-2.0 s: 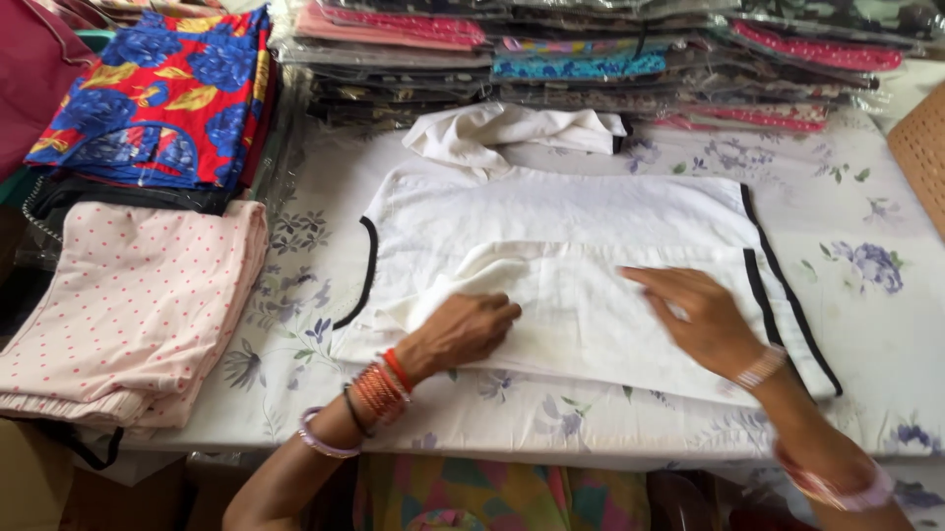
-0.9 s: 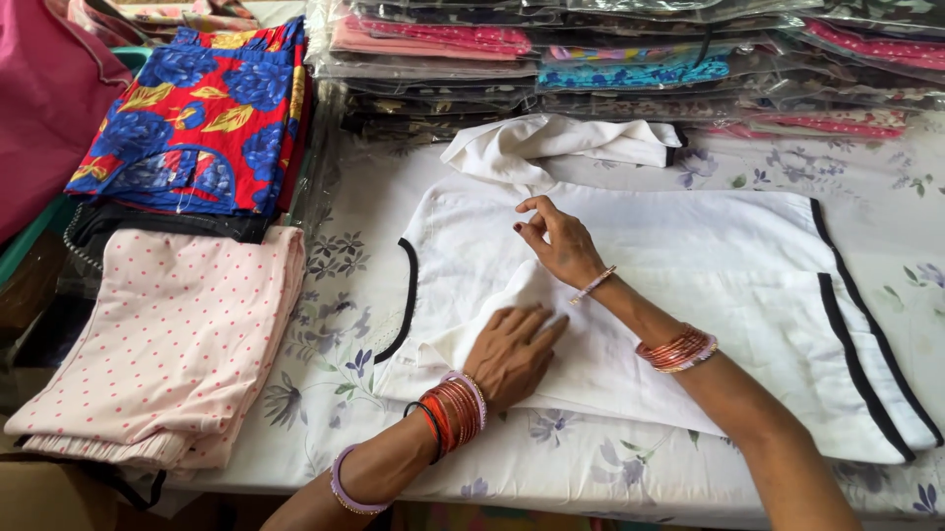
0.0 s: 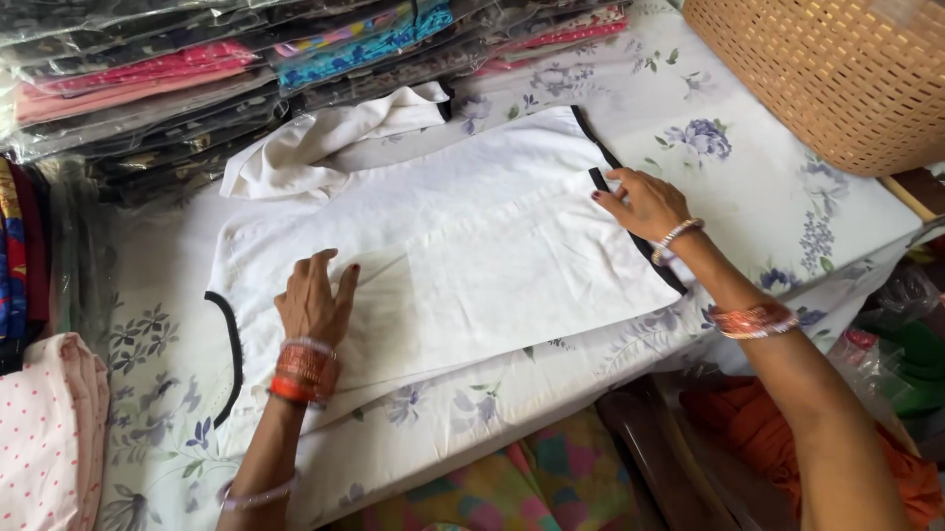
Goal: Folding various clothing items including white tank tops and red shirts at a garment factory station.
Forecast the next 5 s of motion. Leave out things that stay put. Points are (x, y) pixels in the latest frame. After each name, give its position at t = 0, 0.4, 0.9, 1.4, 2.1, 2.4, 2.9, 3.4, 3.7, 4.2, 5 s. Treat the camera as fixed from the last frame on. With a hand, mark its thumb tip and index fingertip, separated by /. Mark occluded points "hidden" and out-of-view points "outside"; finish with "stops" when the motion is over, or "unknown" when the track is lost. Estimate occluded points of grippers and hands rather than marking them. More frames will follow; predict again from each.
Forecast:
left hand: (355, 270)/(336, 257) (355, 258)/(342, 261) (344, 253)/(332, 258) (438, 295)/(425, 247) (407, 283)/(384, 242) (401, 278)/(373, 241) (361, 275)/(345, 248) (358, 323)/(354, 316) (358, 299)/(352, 289) (336, 269)/(325, 255) (358, 294)/(344, 265)
right hand: (600, 198)/(610, 177) (586, 179)/(601, 170) (581, 147)/(596, 138) (495, 283)/(487, 224) (569, 215)/(586, 172) (552, 248)/(548, 204) (571, 180)/(576, 152) (646, 278)/(632, 270) (631, 231)/(626, 222) (602, 177)/(612, 149) (619, 200)/(614, 183)

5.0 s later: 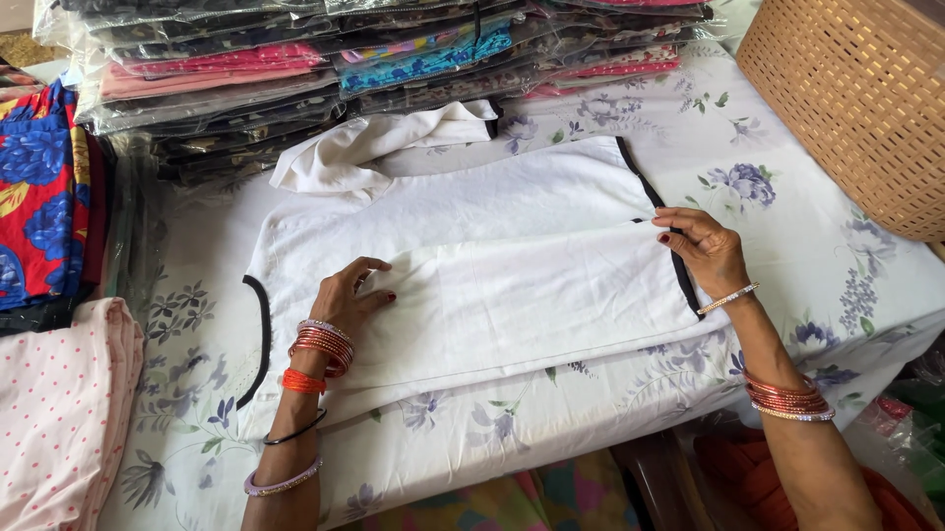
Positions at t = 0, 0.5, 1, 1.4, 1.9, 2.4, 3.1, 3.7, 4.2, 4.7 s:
white long-sleeved top with black trim: (470, 265) (470, 267) (468, 269) (472, 270) (475, 264) (478, 265) (474, 251) (475, 270) (457, 296) (466, 290)
left hand: (392, 298)/(382, 268) (384, 289)/(383, 281) (371, 280)/(370, 280) (387, 286)/(381, 269) (466, 325)/(453, 272) (423, 320)/(396, 272) (302, 199)/(269, 197) (273, 236)/(263, 233) (258, 325)/(259, 306) (215, 270)/(207, 279)
right hand: (663, 237)/(660, 220) (656, 242)/(654, 222) (687, 219)/(692, 212) (649, 233)/(668, 210) (591, 278)/(587, 234) (634, 251)/(638, 211) (584, 146)/(569, 118) (621, 171)/(617, 168) (651, 259)/(639, 248) (669, 257)/(648, 248)

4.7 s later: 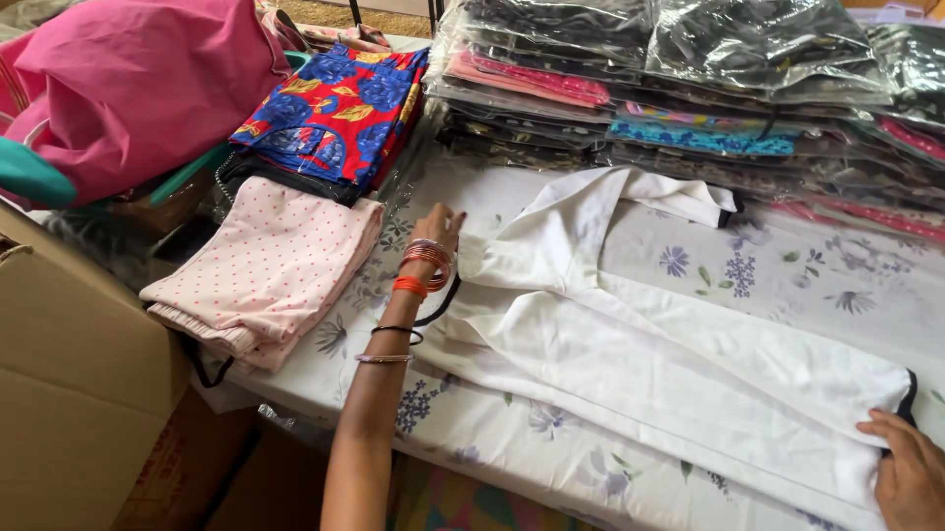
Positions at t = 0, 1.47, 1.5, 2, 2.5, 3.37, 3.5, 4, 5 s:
white long-sleeved top with black trim: (642, 347) (653, 358) (650, 358) (650, 348) (639, 332) (649, 375) (645, 366) (634, 366) (654, 365)
left hand: (460, 215)/(448, 219) (499, 245)/(510, 223) (500, 245)/(509, 222) (492, 242)/(496, 219) (493, 248)/(498, 224) (535, 253)/(539, 242) (565, 295)/(579, 264) (519, 250)/(521, 224) (530, 261)/(522, 270)
right hand: (895, 453)/(871, 427) (871, 353)/(907, 335) (870, 351)/(902, 331) (700, 205)/(713, 194) (787, 254)/(768, 240) (669, 306)/(657, 277) (600, 302)/(605, 262) (802, 358)/(822, 321) (702, 474)/(685, 422)

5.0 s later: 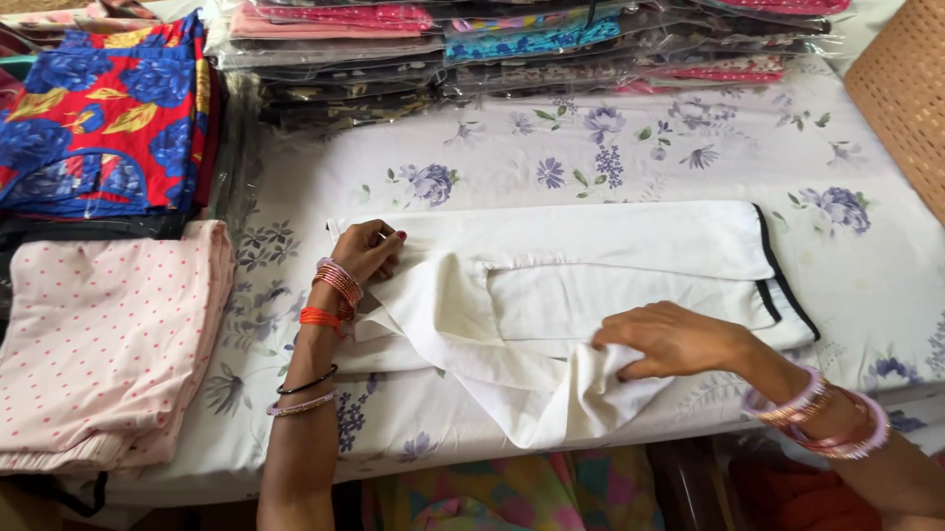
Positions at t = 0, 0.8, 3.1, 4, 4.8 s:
white long-sleeved top with black trim: (554, 295) (538, 293) (563, 286) (546, 275) (548, 270)
left hand: (403, 234)/(400, 245) (396, 248)/(399, 243) (398, 284)/(407, 278) (401, 239)/(388, 243) (397, 217)/(372, 217)
right hand: (623, 380)/(595, 339) (767, 293)/(762, 266) (785, 148)/(793, 156) (692, 223)/(713, 180) (678, 228)/(673, 208)

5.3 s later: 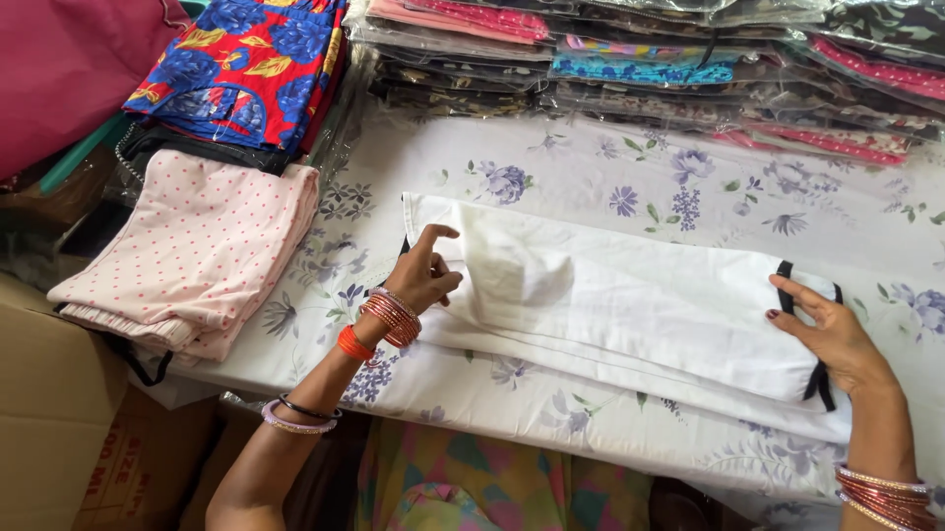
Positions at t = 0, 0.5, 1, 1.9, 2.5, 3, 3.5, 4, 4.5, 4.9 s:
white long-sleeved top with black trim: (620, 310) (608, 312) (599, 305) (596, 303) (609, 313) stops
left hand: (458, 276)/(453, 237) (479, 277)/(466, 235) (500, 277)/(503, 228) (509, 258)/(495, 209) (539, 342)/(538, 334) (543, 341)/(538, 333) (543, 344)/(537, 337) (552, 320)/(544, 313) (547, 320)/(542, 314) (532, 339)/(531, 334)
right hand: (767, 320)/(769, 284) (777, 347)/(787, 294) (779, 323)/(804, 289) (743, 299)/(773, 263) (729, 407)/(733, 397) (739, 409)/(741, 401) (750, 425)/(753, 422) (712, 413)/(717, 391) (780, 396)/(765, 373) (776, 414)/(756, 395)

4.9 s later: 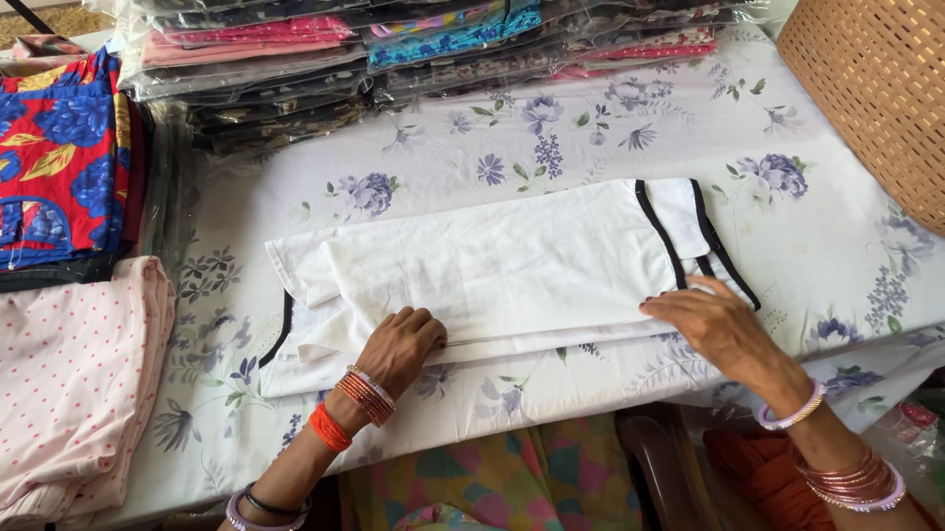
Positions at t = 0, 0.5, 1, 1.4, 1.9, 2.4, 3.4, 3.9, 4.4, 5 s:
left hand: (438, 340)/(436, 336) (463, 322)/(452, 302) (452, 341)/(444, 335) (475, 273)/(458, 225) (361, 241)/(344, 209) (478, 308)/(461, 258) (502, 289)/(468, 236) (471, 260)/(452, 234) (448, 241)/(462, 225) (464, 244)/(474, 229)
right hand: (669, 313)/(647, 304) (682, 327)/(654, 317) (566, 287)/(564, 229) (519, 246)/(527, 203) (609, 200)/(631, 161) (510, 320)/(504, 265) (660, 263)/(724, 216) (658, 261)/(705, 215) (654, 257)/(661, 231) (634, 202)/(620, 183)

